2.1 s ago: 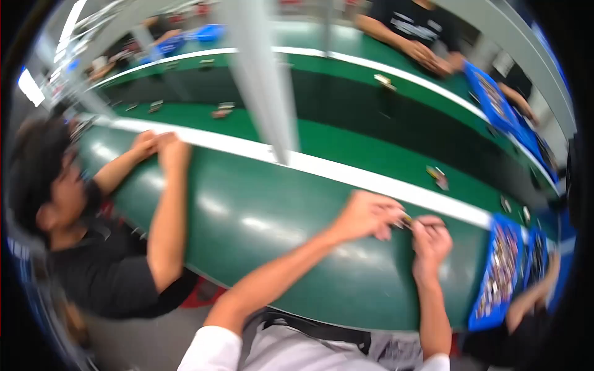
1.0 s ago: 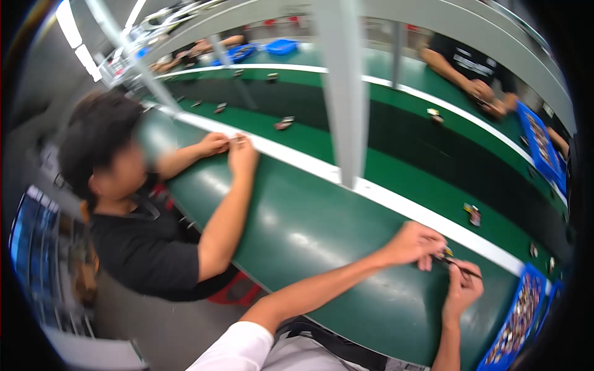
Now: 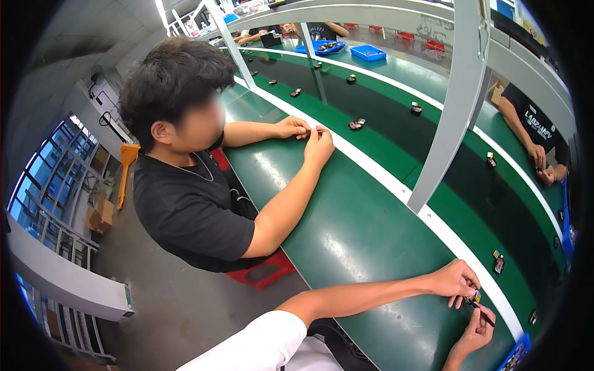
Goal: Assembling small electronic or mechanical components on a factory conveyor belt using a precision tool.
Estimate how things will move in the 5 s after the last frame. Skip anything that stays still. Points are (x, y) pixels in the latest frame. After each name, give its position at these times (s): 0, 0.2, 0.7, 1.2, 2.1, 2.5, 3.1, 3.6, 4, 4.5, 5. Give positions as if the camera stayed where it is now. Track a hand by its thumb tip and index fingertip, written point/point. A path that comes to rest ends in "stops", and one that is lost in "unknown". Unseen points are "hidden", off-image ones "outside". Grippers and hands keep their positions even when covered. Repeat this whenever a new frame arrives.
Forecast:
black tweezers: (484, 314) (484, 313) (486, 325) (475, 320) (476, 315) (472, 319) (478, 326) (475, 329) (478, 318) (483, 322) (475, 324)
small black circuit module with yellow-taped battery: (473, 298) (474, 297) (479, 306) (473, 300) (471, 301) (471, 300) (474, 310) (469, 312) (471, 295) (502, 268) (496, 259)
left hand: (470, 291)/(474, 288) (470, 290)/(475, 287) (474, 302)/(481, 297) (464, 298)/(471, 294) (464, 294)/(469, 293) (465, 291)/(470, 291) (475, 302)/(475, 302) (464, 305)/(467, 306) (463, 288)/(471, 286) (491, 263)/(490, 256) (464, 314)/(467, 312)
right hand: (479, 311)/(483, 307) (480, 310)/(484, 306) (479, 317)/(482, 315) (470, 314)/(474, 314) (470, 311)/(472, 309) (466, 313)/(470, 312) (474, 323)/(476, 320) (470, 317)/(473, 315) (473, 313)/(476, 313) (478, 320)/(480, 321) (471, 320)/(475, 320)

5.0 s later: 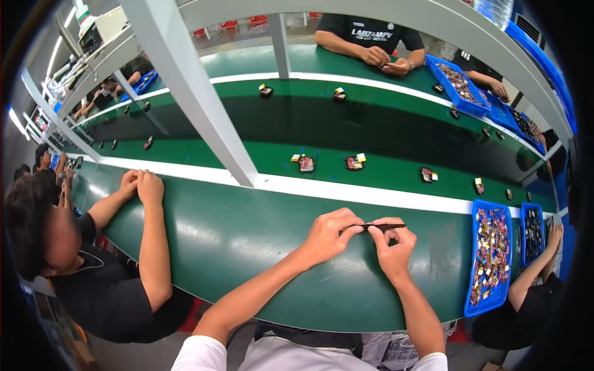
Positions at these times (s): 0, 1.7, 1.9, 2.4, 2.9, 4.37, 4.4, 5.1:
black tweezers: (381, 226) (404, 226) (405, 227) (404, 224) (400, 226) (406, 232) stops
small black circuit module with yellow-taped battery: (429, 174) (429, 174) (429, 174) (429, 174) (429, 174) (385, 224) (386, 225) (393, 226)
left hand: (358, 227)/(361, 224) (378, 233)/(377, 232) (378, 234)/(377, 233) (370, 222)/(372, 217) (400, 162)/(400, 161) (369, 222)/(369, 217) (369, 223)/(369, 217) (374, 226)/(374, 219)
right hand: (373, 227)/(377, 223) (398, 226)/(401, 223) (398, 227)/(400, 224) (399, 224)/(402, 222) (391, 228)/(396, 225) (397, 233)/(402, 229) stops

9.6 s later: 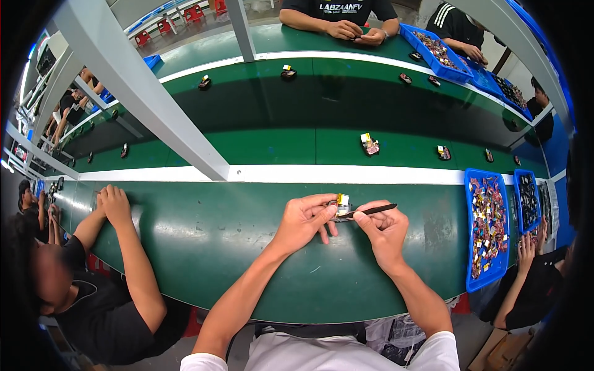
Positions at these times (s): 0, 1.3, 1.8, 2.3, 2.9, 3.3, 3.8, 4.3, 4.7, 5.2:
black tweezers: (370, 211) (366, 223) (363, 224) (364, 221) (367, 216) (363, 219) (364, 218) (364, 220) (377, 205) (377, 197)
small black circuit module with yellow-taped battery: (341, 208) (338, 206) (335, 209) (336, 209) (336, 204) (333, 206) (334, 206) (334, 207) (321, 194) (321, 137)
left hand: (333, 207)/(339, 196) (336, 209)/(337, 202) (331, 211)/(333, 206) (333, 211)/(331, 207) (338, 210)/(337, 198) (336, 207)/(334, 203) (336, 207)/(335, 204) (337, 208)/(334, 206) (324, 192)/(321, 190) (331, 119)/(316, 120)
right hand: (358, 213)/(360, 209) (350, 222)/(354, 220) (348, 225)/(351, 223) (349, 223)/(351, 219) (354, 218)/(354, 216) (351, 221)/(351, 216) (351, 220)/(353, 217) (351, 221)/(353, 219) (366, 205)/(369, 201) (366, 199)/(373, 206)

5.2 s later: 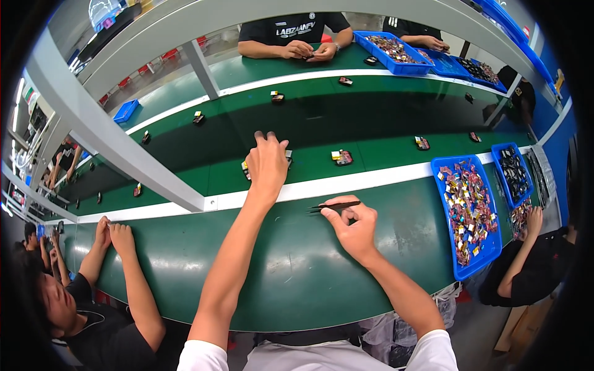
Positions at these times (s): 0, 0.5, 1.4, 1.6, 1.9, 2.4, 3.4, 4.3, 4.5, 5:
black tweezers: (337, 206) (331, 207) (334, 210) (338, 209) (335, 212) (333, 218) (334, 216) (336, 223) stops
small black circuit module with yellow-taped battery: (286, 159) (269, 162) stops
small black circuit module with yellow-taped battery: (343, 158) (333, 158) (286, 187) (278, 218) (289, 227) (291, 227) (294, 230) (299, 225) stops
left hand: (286, 141)/(274, 145) (325, 160)/(320, 165) (295, 174)/(291, 182) (289, 209)/(290, 210) (295, 222)/(298, 220) (299, 222)/(300, 218) (300, 223)/(300, 216) (297, 220)/(306, 215) stops
right hand: (326, 209)/(335, 214) (322, 208)/(327, 204) (327, 212)/(330, 207) (330, 212)/(332, 207) (326, 217)/(329, 211) (324, 223)/(328, 217) (324, 223)/(327, 219) (322, 227)/(324, 223) stops

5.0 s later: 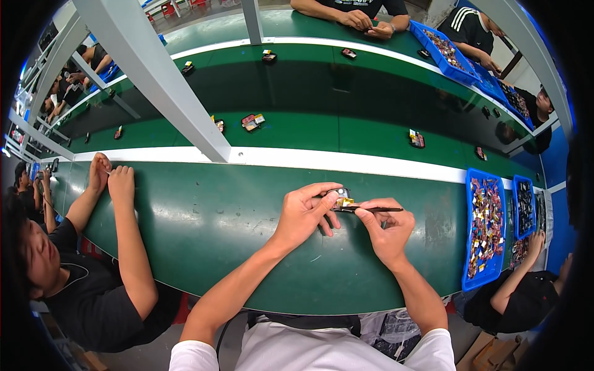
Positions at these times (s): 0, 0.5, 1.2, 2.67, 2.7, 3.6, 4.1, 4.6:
black tweezers: (374, 210) (373, 207) (371, 215) (366, 192) (367, 191) (364, 192) (382, 192) (390, 185)
small black circuit module with yellow-taped battery: (343, 200) (341, 201) (340, 203) (279, 115) stops
small black circuit module with yellow-taped battery: (417, 139) (417, 139) (417, 139) (417, 139) (417, 139) (386, 137) (350, 171) (324, 205)
left hand: (334, 194)/(341, 187) (333, 195)/(340, 188) (334, 196)/(339, 193) (344, 124)/(332, 129) (358, 132)/(344, 139) (364, 132)/(349, 137) (345, 156)/(342, 165) (335, 173)/(337, 181)
right hand: (359, 208)/(363, 204) (358, 208)/(363, 203) (355, 214)/(358, 211) (358, 193)/(364, 202) (358, 193)/(365, 202) (356, 193)/(363, 198) (373, 194)/(376, 190) (386, 184)/(388, 180)

